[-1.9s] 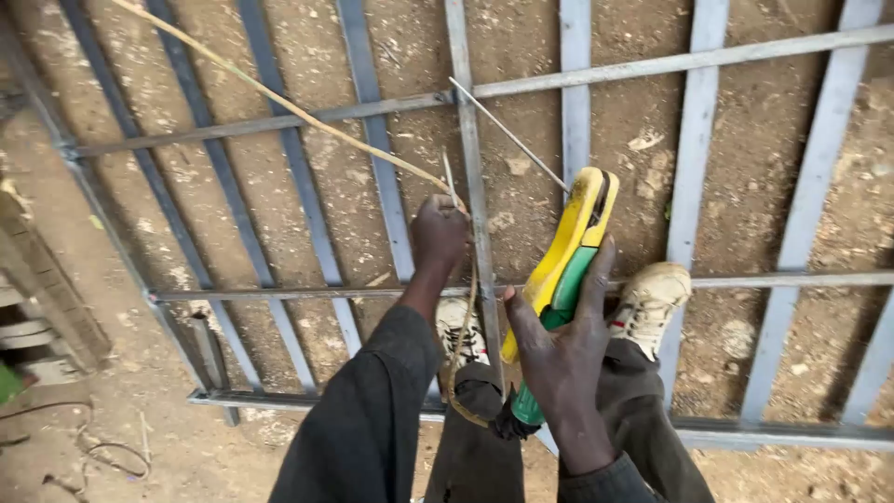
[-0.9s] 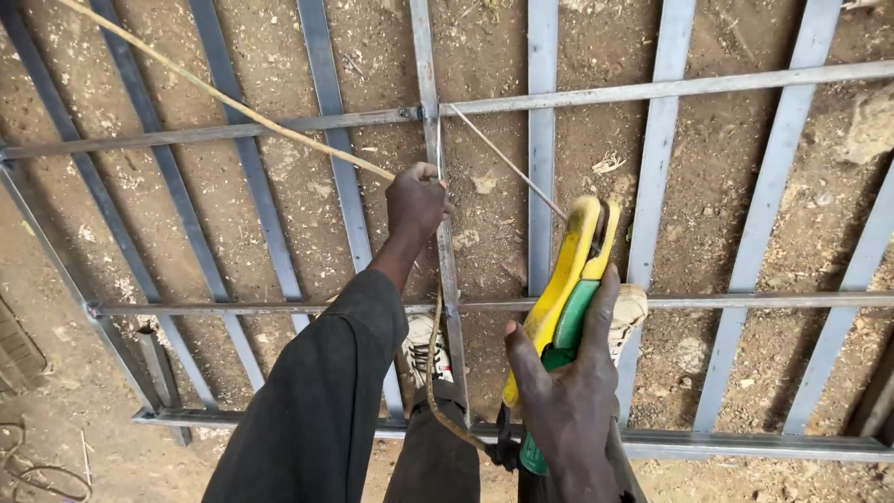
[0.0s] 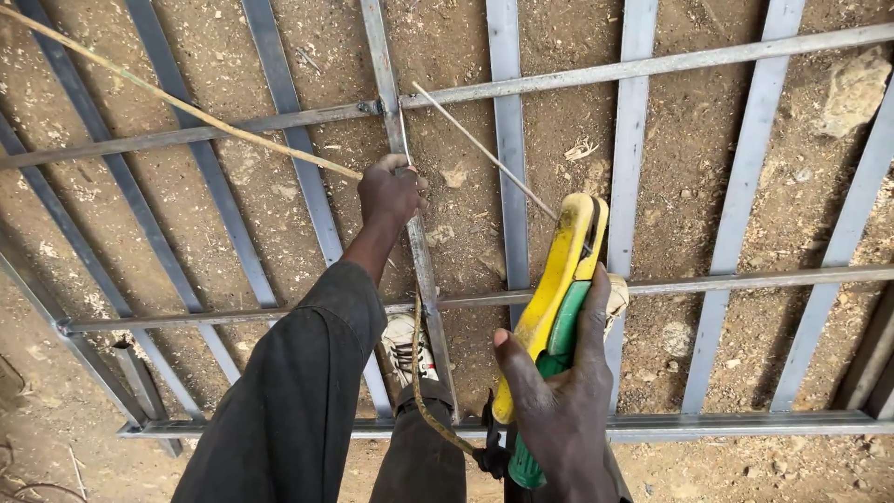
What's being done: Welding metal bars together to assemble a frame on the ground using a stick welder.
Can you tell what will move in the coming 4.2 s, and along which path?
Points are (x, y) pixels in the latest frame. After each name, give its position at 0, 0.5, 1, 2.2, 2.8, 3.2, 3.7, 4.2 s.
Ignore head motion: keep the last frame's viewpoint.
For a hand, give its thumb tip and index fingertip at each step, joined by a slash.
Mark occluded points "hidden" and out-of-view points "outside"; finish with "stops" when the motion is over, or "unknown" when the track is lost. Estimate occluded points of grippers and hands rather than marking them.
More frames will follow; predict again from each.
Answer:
right hand: (501, 338)/(607, 267) (502, 339)/(603, 264) (509, 331)/(596, 259) (506, 333)/(592, 262) (529, 318)/(606, 256) (532, 316)/(595, 258) (534, 318)/(604, 262) (519, 326)/(611, 256)

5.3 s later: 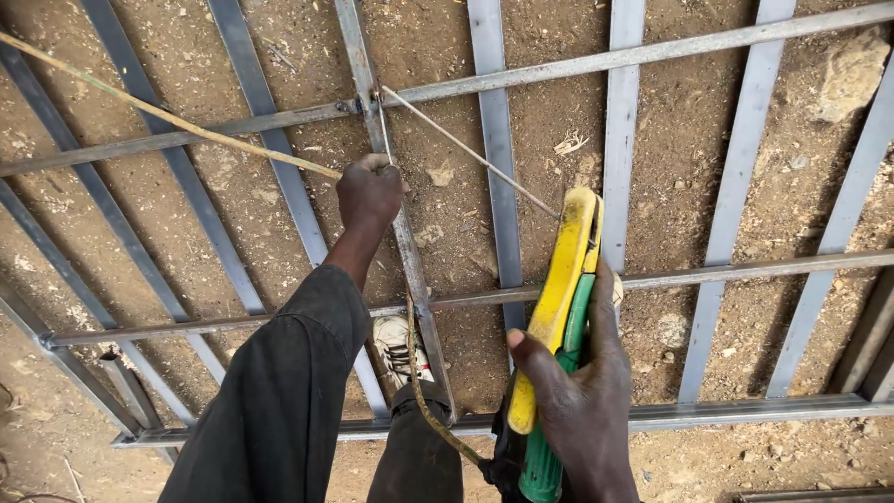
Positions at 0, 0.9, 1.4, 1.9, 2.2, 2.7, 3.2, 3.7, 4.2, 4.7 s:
left hand: (390, 173)/(393, 160) (390, 171)/(396, 162) (392, 174)/(391, 160) (396, 176)/(397, 167) (389, 174)/(400, 169) (396, 175)/(397, 170) (392, 176)/(399, 178) stops

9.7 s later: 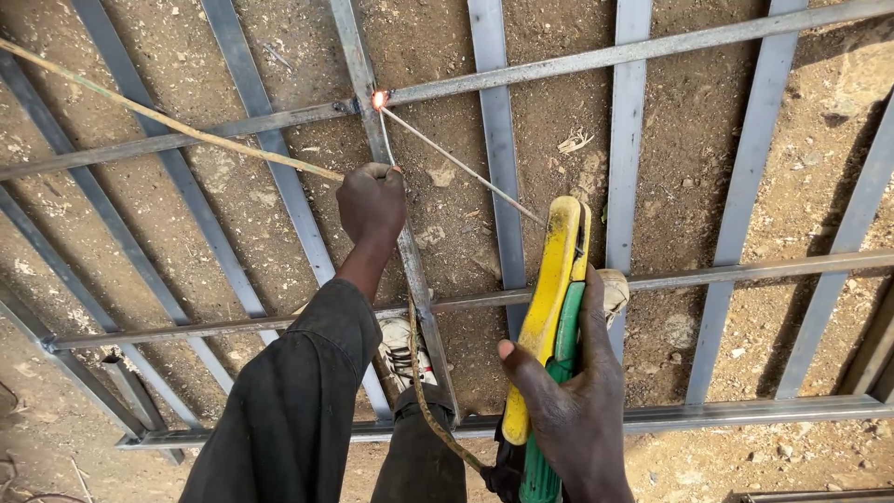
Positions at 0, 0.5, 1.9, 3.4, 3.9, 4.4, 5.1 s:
short thin filler rod: (386, 141) (387, 146) (387, 141) (369, 125) stops
left hand: (391, 175)/(399, 174) (394, 174)/(395, 176) (389, 173)/(395, 175) (367, 156)/(376, 163) (355, 166)/(366, 158) (354, 162)/(366, 165) (351, 162)/(369, 165)
right hand: (505, 343)/(591, 267) (504, 342)/(589, 269) (501, 339)/(588, 263) (495, 332)/(577, 262) (536, 319)/(549, 280) (519, 326)/(583, 268) (521, 324)/(582, 262)

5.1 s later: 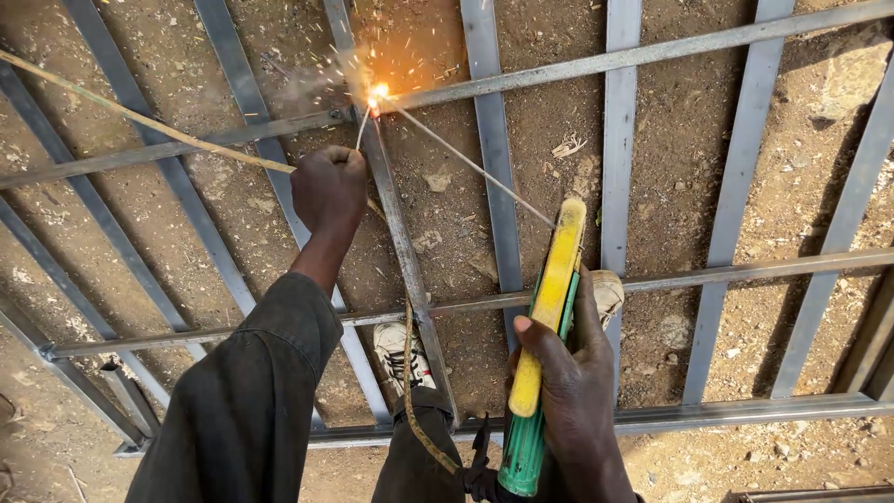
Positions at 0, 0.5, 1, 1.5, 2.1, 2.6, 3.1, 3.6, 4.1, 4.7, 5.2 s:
short thin filler rod: (362, 130) (362, 131) (358, 128) (355, 126) (357, 134) (361, 134) (364, 147) (363, 154) (362, 159) stops
left hand: (348, 166)/(366, 169) (350, 165)/(366, 167) (348, 152)/(359, 160) (347, 155)/(358, 164) (353, 160)/(360, 168) (356, 159)/(367, 170) (359, 173)/(367, 182) (360, 186)/(372, 197) (362, 185)/(368, 195) (362, 192)/(372, 208) (365, 188)/(373, 200)

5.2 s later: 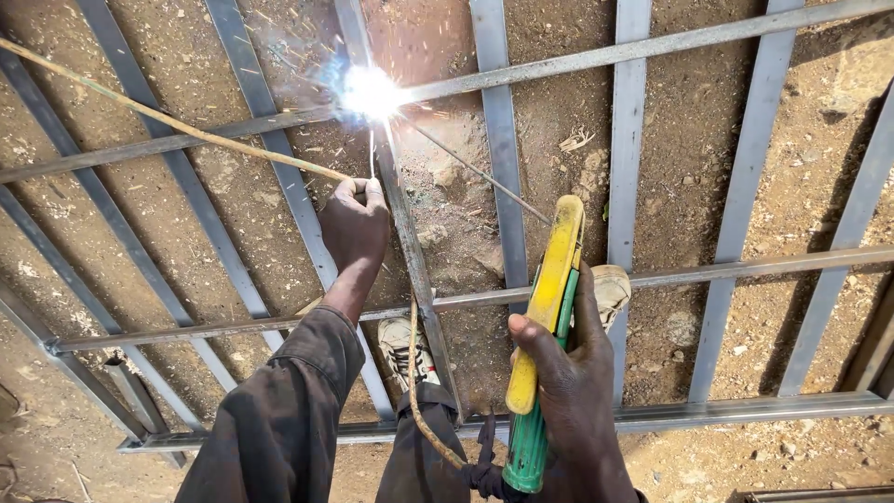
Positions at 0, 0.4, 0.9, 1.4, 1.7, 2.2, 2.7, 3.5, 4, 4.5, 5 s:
short thin filler rod: (372, 156) (372, 157) (372, 159) (370, 159) (384, 181) (377, 132) stops
left hand: (371, 183)/(379, 195) (370, 188)/(380, 204) (371, 189)/(382, 204) (369, 188)/(378, 206) (388, 209)/(398, 220) (376, 154)/(385, 169) (378, 162)/(384, 169) stops

